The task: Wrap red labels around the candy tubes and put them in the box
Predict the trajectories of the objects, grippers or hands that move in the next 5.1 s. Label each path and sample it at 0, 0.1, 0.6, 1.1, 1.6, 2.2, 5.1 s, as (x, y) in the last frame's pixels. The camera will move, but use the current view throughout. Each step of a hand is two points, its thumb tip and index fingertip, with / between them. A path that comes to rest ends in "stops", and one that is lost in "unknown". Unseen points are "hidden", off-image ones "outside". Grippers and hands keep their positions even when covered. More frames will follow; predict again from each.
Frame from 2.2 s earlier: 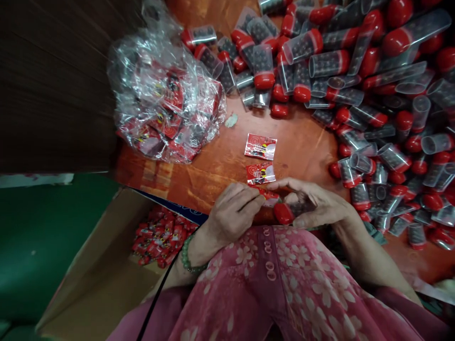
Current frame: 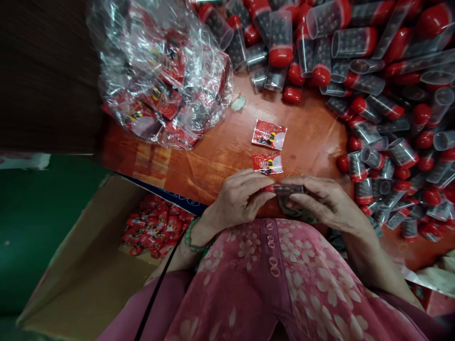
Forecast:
red-capped candy tube: (284, 189) (284, 189) (278, 178) (259, 168) (258, 162) (253, 159) hidden
red label sleeve: (269, 189) (270, 190) (252, 177) (236, 150) (233, 140) (229, 141) hidden
left hand: (276, 196)/(277, 188) (279, 195)/(279, 189) (236, 201)/(211, 149) (248, 161)/(255, 164) (249, 153)/(248, 152) (249, 147)/(255, 149) unknown
right hand: (291, 197)/(277, 190) (289, 197)/(277, 192) (291, 180)/(274, 174) (262, 178)/(257, 183) (259, 170)/(257, 180) (257, 171)/(257, 183) (340, 175)/(357, 161)

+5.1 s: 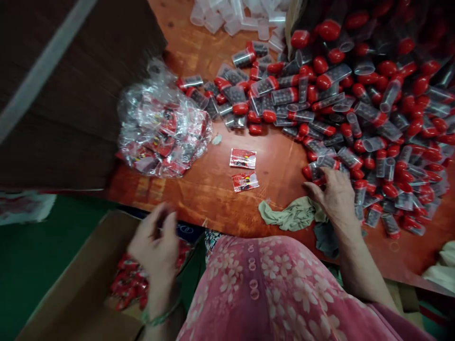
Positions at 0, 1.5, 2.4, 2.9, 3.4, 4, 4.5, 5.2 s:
red label sleeve: (245, 182) (239, 182) (233, 195) (233, 209) (236, 215) (236, 213) (221, 186) (212, 161)
red-capped candy tube: (318, 176) (273, 181) (265, 182) (248, 202) (249, 209) (237, 202) (235, 182) (228, 163)
right hand: (305, 182)/(316, 169) (276, 189)/(271, 181) (270, 193)/(267, 186) (261, 210)/(254, 203) (258, 216)/(253, 214) (250, 211)/(237, 205) (242, 193)/(236, 182) (238, 183)/(234, 163)

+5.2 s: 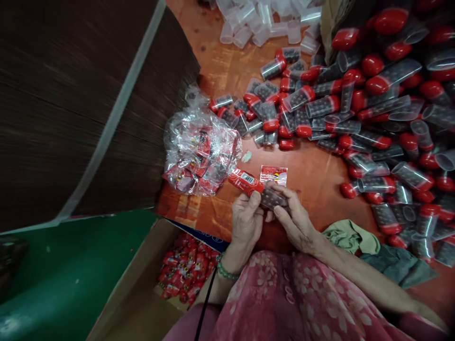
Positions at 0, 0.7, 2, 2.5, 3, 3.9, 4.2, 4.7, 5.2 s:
red label sleeve: (246, 182) (255, 188) hidden hidden hidden hidden hidden hidden hidden
light green cloth: (350, 237) (350, 237) (356, 245) (334, 233) (332, 219) (323, 214) (319, 213) (318, 216) (327, 224)
red-capped candy tube: hidden hidden hidden outside outside (373, 209) (364, 224) stops
right hand: (275, 208)/(269, 186) (271, 212)/(272, 207) (297, 263)/(290, 237) (337, 238)/(325, 233) (434, 248)/(450, 241) (428, 228)/(445, 198) outside outside (444, 210)/outside

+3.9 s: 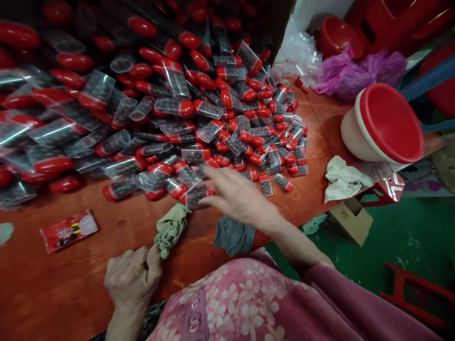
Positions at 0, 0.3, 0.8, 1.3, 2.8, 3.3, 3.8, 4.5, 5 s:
red-capped candy tube: hidden hidden hidden (267, 186) hidden (116, 222) (130, 231) (113, 236) (105, 264)
red label sleeve: hidden hidden hidden hidden (60, 235) (87, 252) (81, 253) (56, 285) (61, 295)
red label sleeve: hidden hidden hidden hidden hidden (76, 259) (71, 258) (26, 278) (26, 278)
light green cloth: (171, 228) (172, 228) (177, 230) (182, 234) (186, 253) stops
red-capped candy tube: (198, 197) (209, 210) stops
left hand: (156, 246)/(152, 267) (158, 247)/(150, 268) (173, 249)/(160, 265) (162, 257)/(151, 244) (56, 243)/(62, 245) (100, 260)/(102, 255) (85, 266)/(87, 253) (65, 285)/(61, 284) (63, 296)/(66, 292)
right hand: (204, 196)/(205, 167) (286, 157)/(296, 149) (248, 154)/(261, 146) (225, 171)/(243, 153) unknown

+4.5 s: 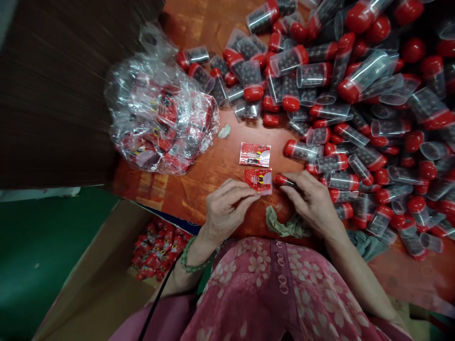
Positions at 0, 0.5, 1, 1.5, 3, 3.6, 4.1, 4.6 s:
red-capped candy tube: (290, 183) (285, 203) (279, 207) (278, 199) (265, 199) (269, 198) (268, 201) (259, 196)
red label sleeve: (255, 192) (261, 204) (258, 206) (257, 191) (245, 183) (246, 171) (240, 178) (229, 176)
left hand: (258, 196)/(258, 194) (263, 207)/(264, 205) (264, 210)/(266, 207) (259, 206)/(267, 196) (267, 203)/(273, 202) (255, 191)/(268, 190) (261, 201)/(270, 186) (244, 185)/(269, 176)
right hand: (283, 188)/(277, 180) (280, 211)/(266, 199) (271, 214)/(258, 207) (279, 196)/(270, 190) (268, 211)/(272, 187) (267, 207)/(265, 196) (269, 212)/(265, 195) (262, 206)/(264, 196)

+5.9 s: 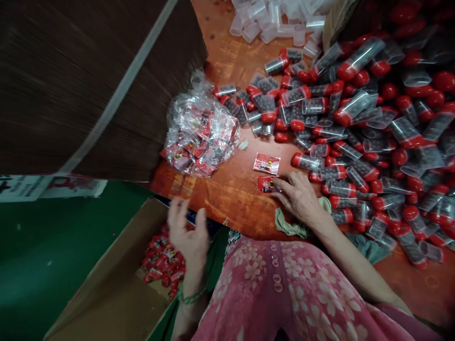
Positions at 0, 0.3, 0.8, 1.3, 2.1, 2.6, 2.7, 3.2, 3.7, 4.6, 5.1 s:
red label sleeve: (267, 185) (273, 179) (275, 186) (275, 188) (271, 202) (270, 207) (269, 206) (270, 201) (260, 179) (256, 165) (253, 163)
red-capped candy tube: (307, 162) (307, 162) (306, 158) (305, 160) (291, 200) (287, 205) (285, 203) (285, 198) (274, 185) (269, 179) (269, 175)
left hand: (202, 215)/(194, 203) (271, 198)/(278, 182) (271, 193)/(274, 188) (274, 190)/(274, 193) (276, 203)/(272, 205) (276, 209)/(275, 210) (275, 208)/(274, 209) (270, 199)/(272, 199) (269, 181)/(272, 188) (267, 173)/(267, 180) (263, 167)/(272, 169)
right hand: (273, 192)/(271, 182) (277, 188)/(272, 187) (304, 169)/(298, 161) (303, 165)/(296, 159) (290, 203)/(281, 201) (283, 210)/(275, 212) (282, 209)/(272, 210) (279, 197)/(274, 200) (276, 181)/(271, 182) (270, 182)/(267, 183) (269, 182)/(265, 182)

